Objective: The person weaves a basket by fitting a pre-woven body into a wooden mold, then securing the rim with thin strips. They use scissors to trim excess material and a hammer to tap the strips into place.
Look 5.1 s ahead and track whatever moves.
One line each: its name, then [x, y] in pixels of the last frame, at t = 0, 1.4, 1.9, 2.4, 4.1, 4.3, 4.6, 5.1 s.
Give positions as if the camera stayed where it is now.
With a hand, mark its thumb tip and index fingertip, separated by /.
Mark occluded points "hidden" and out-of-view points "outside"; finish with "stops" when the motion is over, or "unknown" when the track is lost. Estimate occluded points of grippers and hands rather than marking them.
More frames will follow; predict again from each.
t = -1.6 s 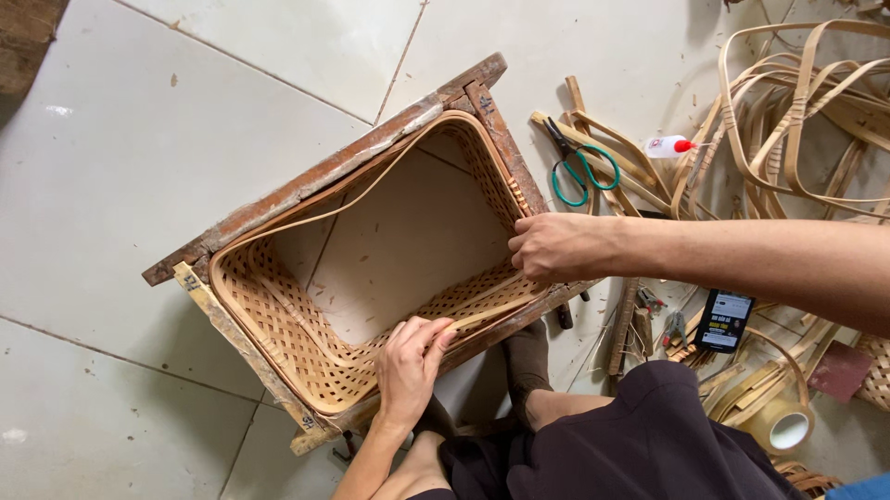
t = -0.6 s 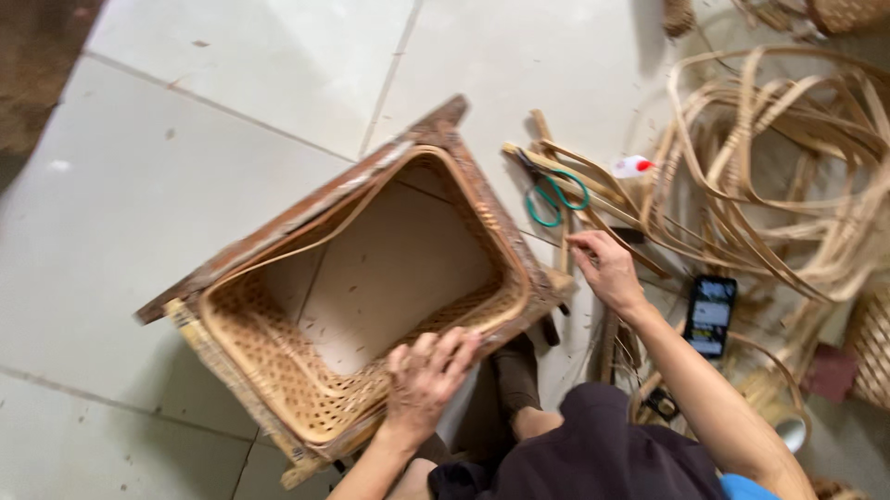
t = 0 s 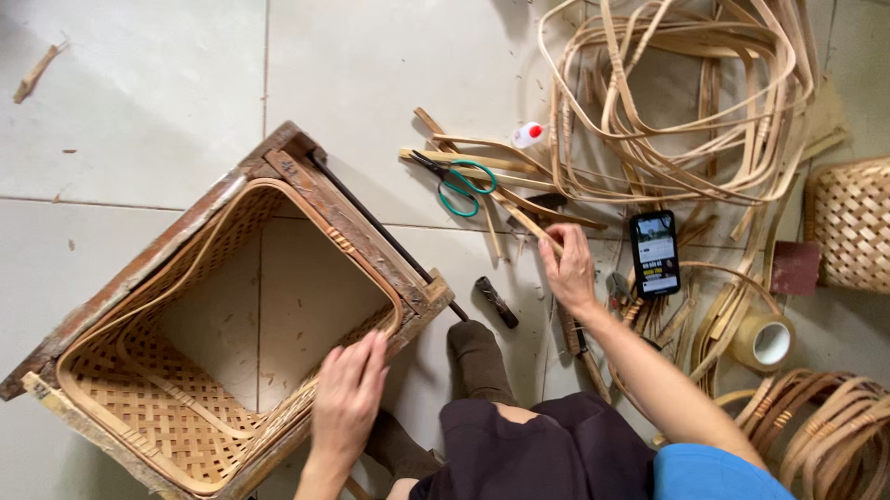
hammer: [576, 333] [376, 234] [438, 284] [496, 284] [489, 270] stops
bamboo brace strip: hidden hidden hidden hidden hidden hidden [228, 362] [262, 394]
left hand: [388, 367]/[382, 331] [393, 337]/[393, 294] [375, 348]/[369, 315] [364, 384]/[355, 335] [425, 285]/[415, 278] [409, 276]/[399, 267] [176, 369]/[192, 351] [177, 394]/[192, 370]
right hand: [541, 241]/[551, 232] [404, 257]/[398, 230] [462, 296]/[458, 269] [507, 301]/[509, 272] unknown

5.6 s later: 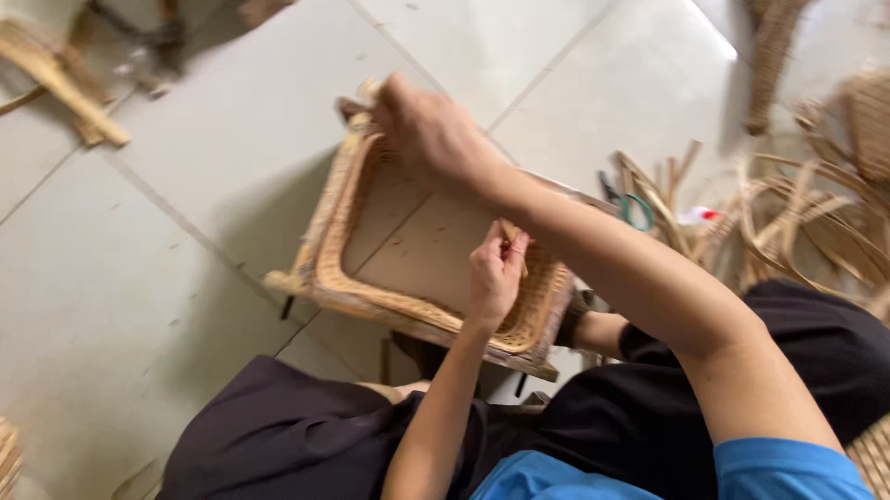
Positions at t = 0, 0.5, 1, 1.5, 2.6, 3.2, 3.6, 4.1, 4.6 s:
bamboo brace strip: [466, 181] [487, 188] [445, 201] [432, 211] [469, 209] stops
bamboo brace strip: hidden hidden hidden hidden hidden [643, 174] [646, 168] [633, 52] [474, 225]
left hand: [524, 237]/[522, 232] [548, 245]/[546, 234] [518, 237]/[521, 238] [504, 231]/[519, 233] [485, 347]/[479, 331] [501, 328]/[498, 309] [516, 335]/[508, 314] [527, 300]/[521, 281] [543, 293]/[543, 284]
right hand: [384, 110]/[401, 116] [407, 139]/[424, 141] [394, 169]/[394, 162] [388, 189]/[384, 178] [658, 161]/[669, 153] [652, 146]/[648, 145] [633, 159]/[642, 150] [636, 46]/[647, 28] [430, 193]/[439, 190]

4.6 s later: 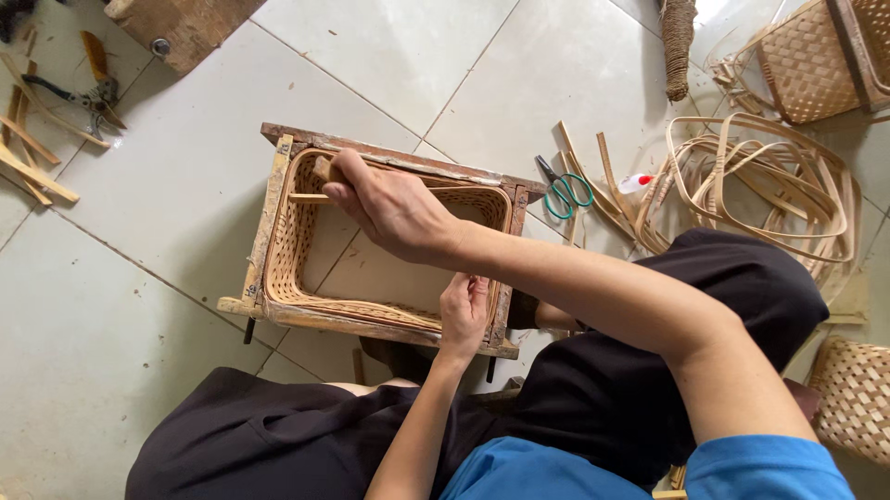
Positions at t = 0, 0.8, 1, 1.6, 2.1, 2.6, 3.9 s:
wooden mold with woven basket: [387, 243] [387, 243] [387, 243] [387, 243] [387, 219] [389, 189] [371, 193]
hammer: [580, 275] [580, 275] [580, 275] [580, 275] [580, 275] [580, 275] [593, 291]
bamboo brace strip: [396, 215] [378, 245] [375, 247] [375, 221] [394, 189] stops
left hand: [485, 272]/[486, 265] [459, 267]/[460, 265] [457, 265]/[458, 261] [434, 236]/[423, 230] [156, 495]/[145, 431] [239, 332]/[222, 305] [411, 298]/[398, 263]
right hand: [330, 187]/[345, 184] [329, 232]/[313, 221] [331, 233]/[328, 227] [447, 264]/[454, 255] [474, 311]/[462, 290] [535, 231]/[525, 177] [569, 302]/[576, 300]

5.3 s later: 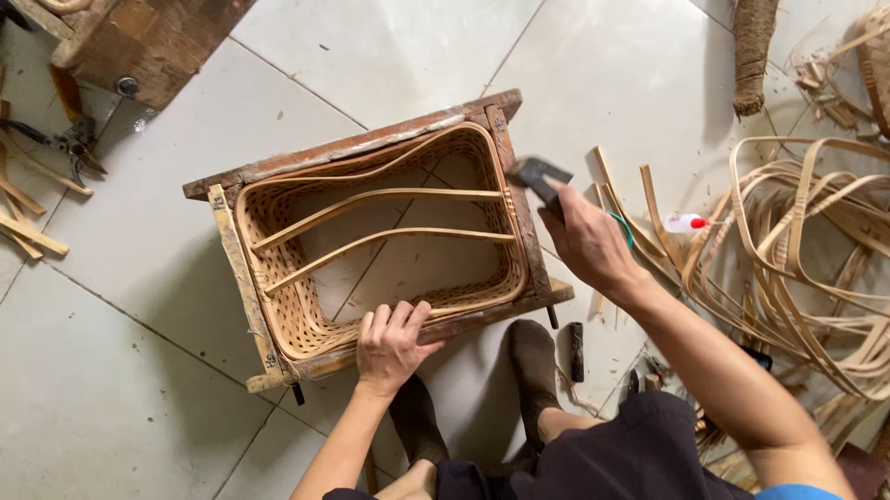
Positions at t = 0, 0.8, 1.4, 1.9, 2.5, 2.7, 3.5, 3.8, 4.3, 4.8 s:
hammer: [549, 190] [561, 320] [630, 347] [625, 385] stops
short bamboo strip: hidden hidden hidden [600, 230] [626, 208] [653, 112] [493, 280] [494, 274] stops
left hand: [439, 344]/[424, 304] [438, 343]/[425, 303] [452, 363]/[438, 325] [451, 368]/[438, 333] [462, 381]/[453, 346] [466, 378]/[455, 346] [475, 381]/[455, 349] [440, 250]/[418, 226] [397, 200]/[388, 195] [390, 199]/[385, 196]
right hand: [545, 208]/[549, 187] [569, 328]/[569, 305] [598, 335]/[626, 318] [583, 200]/[591, 191] [617, 163]/[622, 162] [644, 103]/[642, 109] [460, 181]/[457, 196] [452, 185]/[458, 194] stops

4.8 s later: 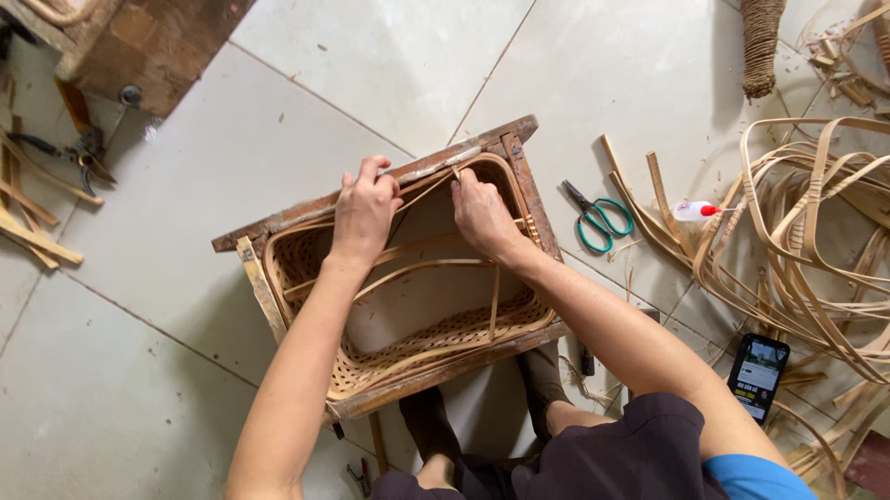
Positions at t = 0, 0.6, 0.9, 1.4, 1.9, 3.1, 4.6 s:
wooden-handled knife: hidden hidden [662, 408] [662, 408] [648, 433] [366, 176] [361, 94]
short bamboo strip: [496, 267] [529, 259] [641, 230] [630, 229] stops
left hand: [395, 196]/[391, 193] [363, 214]/[360, 201] [259, 269]/[259, 257] [233, 279]/[234, 266] [237, 281]/[235, 277] [280, 235]/[258, 231] [277, 242]/[241, 242]
right hand: [455, 180]/[462, 194] [520, 168]/[511, 165] [617, 222]/[619, 218] [588, 382]/[595, 370] [629, 414]/[648, 409] [327, 210]/[311, 194] [307, 165]/[318, 154]

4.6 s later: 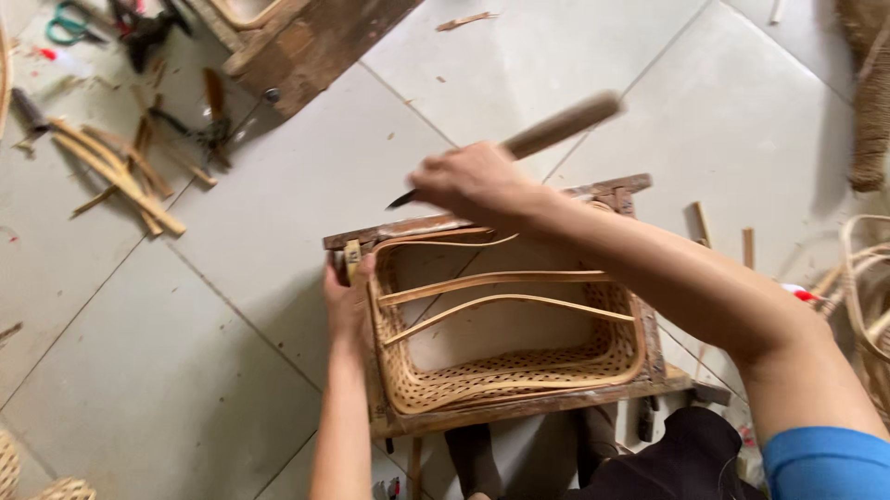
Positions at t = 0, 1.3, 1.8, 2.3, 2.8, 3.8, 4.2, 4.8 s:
wooden-handled knife: [515, 147] [687, 162] [671, 179] [662, 353] stops
short brown bamboo strip: [748, 250] [748, 250] [748, 250] [748, 250] [742, 300] [597, 361] [573, 327] [572, 324]
left hand: [372, 257]/[333, 249] [473, 242]/[468, 238] [478, 240]/[476, 236] [537, 435]/[528, 394] [489, 429]/[486, 397] [511, 430]/[508, 400] [532, 425]/[529, 390] [550, 419]/[531, 379]
right hand: [425, 194]/[436, 185] [580, 198]/[595, 198] [640, 186]/[646, 193] [686, 275]/[691, 276] [713, 264]/[733, 248] [571, 265]/[560, 256] [564, 224]/[552, 228] [550, 230]/[547, 242]

